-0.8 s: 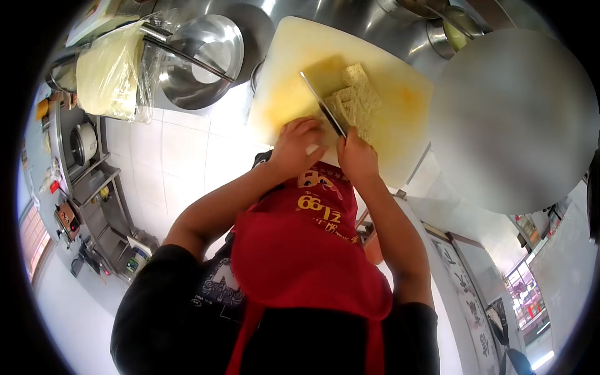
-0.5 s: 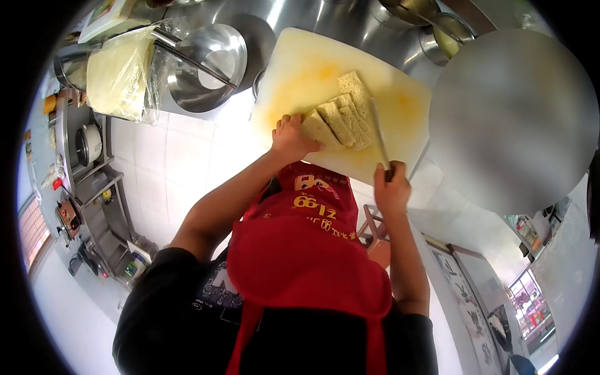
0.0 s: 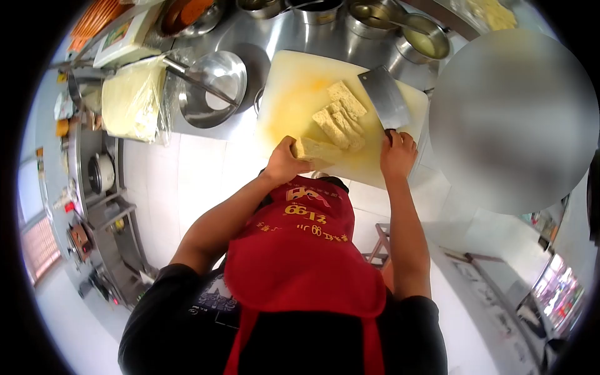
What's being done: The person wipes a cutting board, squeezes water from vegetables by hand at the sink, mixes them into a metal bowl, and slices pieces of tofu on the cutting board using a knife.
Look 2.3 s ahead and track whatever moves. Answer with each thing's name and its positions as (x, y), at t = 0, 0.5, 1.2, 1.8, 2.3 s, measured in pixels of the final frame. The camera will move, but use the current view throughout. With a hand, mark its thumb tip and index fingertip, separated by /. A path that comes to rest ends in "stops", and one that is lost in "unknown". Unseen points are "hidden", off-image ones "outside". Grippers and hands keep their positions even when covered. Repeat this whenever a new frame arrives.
steel cleaver with wooden handle: (384, 101) (388, 138) stops
uncut block of tofu: (317, 150) (310, 250) (305, 323) (313, 321) hidden
left hand: (309, 166)/(296, 146) (298, 259)/(307, 246) (275, 297)/(276, 292) (273, 306)/(273, 301) (256, 272)/(260, 262)
right hand: (387, 138)/(393, 131) (303, 267)/(316, 255) (303, 327)/(301, 325) (305, 313)/(304, 312) (287, 272)/(286, 271)

